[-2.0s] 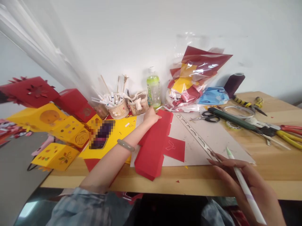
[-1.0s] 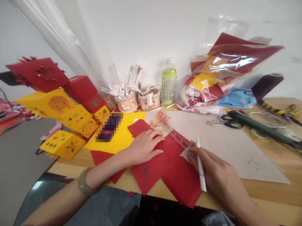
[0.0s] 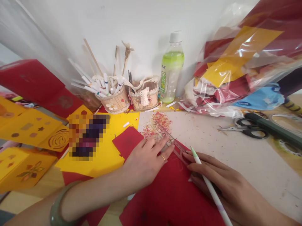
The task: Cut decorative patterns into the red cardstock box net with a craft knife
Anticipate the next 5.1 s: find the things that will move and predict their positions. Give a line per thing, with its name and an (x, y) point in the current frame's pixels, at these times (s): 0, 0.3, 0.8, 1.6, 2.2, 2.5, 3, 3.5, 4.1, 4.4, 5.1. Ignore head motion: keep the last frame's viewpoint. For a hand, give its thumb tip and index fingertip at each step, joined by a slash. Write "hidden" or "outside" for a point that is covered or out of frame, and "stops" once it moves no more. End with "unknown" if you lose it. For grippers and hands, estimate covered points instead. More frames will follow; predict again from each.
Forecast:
white pen with green tip: (211, 187) (211, 183) (209, 179) (209, 178) (211, 182) (237, 182) (211, 150) (205, 147) (202, 149) (204, 150) (184, 136)
left hand: (160, 158)/(172, 146) (160, 158)/(171, 145) (158, 157)/(172, 147) (163, 159)/(172, 151) stops
right hand: (197, 178)/(185, 169) (200, 182)/(187, 172) (198, 190)/(188, 174) (199, 191)/(188, 176) (201, 185)/(189, 176) (207, 167)/(192, 158) (185, 147)/(191, 153) (183, 146)/(188, 153) (185, 149)/(193, 155) (188, 151)/(196, 157) (177, 144)/(182, 147)

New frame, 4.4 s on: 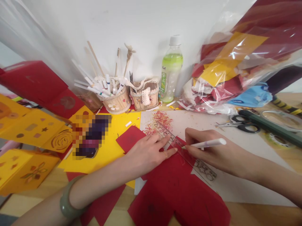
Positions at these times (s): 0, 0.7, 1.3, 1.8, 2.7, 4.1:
red cardstock box net: (170, 178) (170, 178) (170, 178) (170, 178) (170, 178) (180, 178)
clear stencil ruler: (184, 151) (184, 151) (184, 151) (184, 151) (188, 146) (182, 143)
white pen with green tip: (204, 144) (186, 132) (192, 133) (198, 140) (218, 176) (212, 165)
left hand: (164, 154)/(175, 148) (163, 154)/(175, 148) (163, 154)/(174, 148) (164, 154)/(175, 149) (160, 150)/(174, 138) (171, 167)/(167, 167)
right hand: (190, 146)/(198, 151) (180, 140)/(185, 142) (183, 138)/(188, 141) (187, 147)/(194, 149) (201, 165)/(195, 156) (197, 158)/(196, 151)

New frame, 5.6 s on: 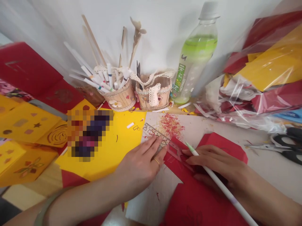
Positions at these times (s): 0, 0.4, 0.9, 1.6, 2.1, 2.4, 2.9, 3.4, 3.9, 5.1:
white pen with green tip: (219, 183) (216, 179) (216, 180) (212, 143) (203, 144) (203, 144) (198, 145) (177, 138) (184, 144) (184, 143)
left hand: (161, 159)/(166, 147) (160, 162)/(169, 149) (163, 164)/(170, 153) (158, 158)/(164, 147) (158, 158)/(164, 146) (157, 158)/(164, 147) (156, 158)/(163, 147) (158, 158)/(163, 146) (157, 157)/(163, 146) (156, 157)/(163, 146)
right hand: (197, 170)/(186, 168) (197, 167)/(185, 167) (197, 170)/(184, 166) (182, 141)/(192, 148) (176, 143)/(186, 150) (179, 145)/(191, 153) (178, 147)/(189, 152) (165, 140)/(174, 144) (169, 148)/(177, 151) (168, 143)/(177, 147)

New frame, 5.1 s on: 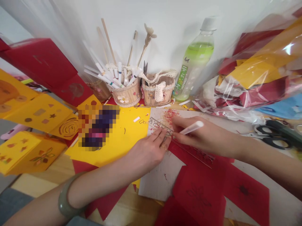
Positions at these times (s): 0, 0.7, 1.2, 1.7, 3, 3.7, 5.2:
red cardstock box net: (209, 174) (209, 174) (209, 174) (220, 185) (228, 187) stops
clear stencil ruler: (181, 143) (188, 138) (203, 133) (197, 159) (191, 165) (191, 164) (191, 169)
white pen with green tip: (189, 130) (227, 160) (238, 158) (244, 207) (225, 192) (224, 188) (225, 171)
left hand: (162, 146)/(168, 137) (162, 146)/(174, 137) (161, 163)/(169, 151) (181, 191)/(177, 174) (179, 156)/(180, 146) (178, 156)/(179, 150) (175, 159)/(180, 150)
right hand: (175, 130)/(183, 133) (209, 154)/(205, 147) (226, 153)/(226, 148) (222, 188)/(219, 181) (213, 186)/(206, 182) (214, 184)/(206, 182) (196, 162)/(204, 169)

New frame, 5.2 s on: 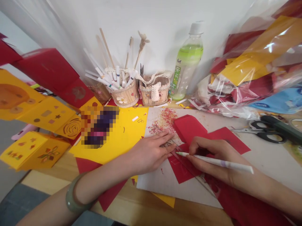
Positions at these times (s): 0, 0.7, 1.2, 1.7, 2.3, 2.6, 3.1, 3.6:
white pen with green tip: (215, 162) (217, 163) (218, 171) (183, 137) (192, 137) (201, 144) (184, 144) (243, 155)
right hand: (189, 156)/(196, 162) (192, 159)/(201, 166) (196, 165)/(201, 170) (179, 145)/(179, 152) (180, 146)/(187, 149) (187, 153)/(196, 157) (181, 153)/(181, 158) (205, 148)/(198, 142)

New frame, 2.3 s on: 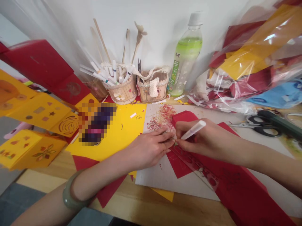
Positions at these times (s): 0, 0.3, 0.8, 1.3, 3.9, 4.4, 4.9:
red cardstock box net: (213, 166) (213, 166) (213, 166) (213, 166) (172, 195) (156, 176) (178, 154)
clear stencil ruler: (186, 158) (187, 158) (187, 159) (187, 158) hidden (261, 139) (262, 139)
white pen with green tip: (191, 132) (200, 139) (182, 139) (241, 148) hidden outside outside
left hand: (170, 149)/(174, 143) (171, 150)/(175, 142) (170, 149)/(172, 146) (173, 149)/(177, 140) outside (89, 223)/(87, 201) (154, 105)/(154, 101)
right hand: (179, 141)/(186, 144) (186, 148)/(195, 152) (180, 148)/(180, 153) (204, 142)/(197, 137) unknown

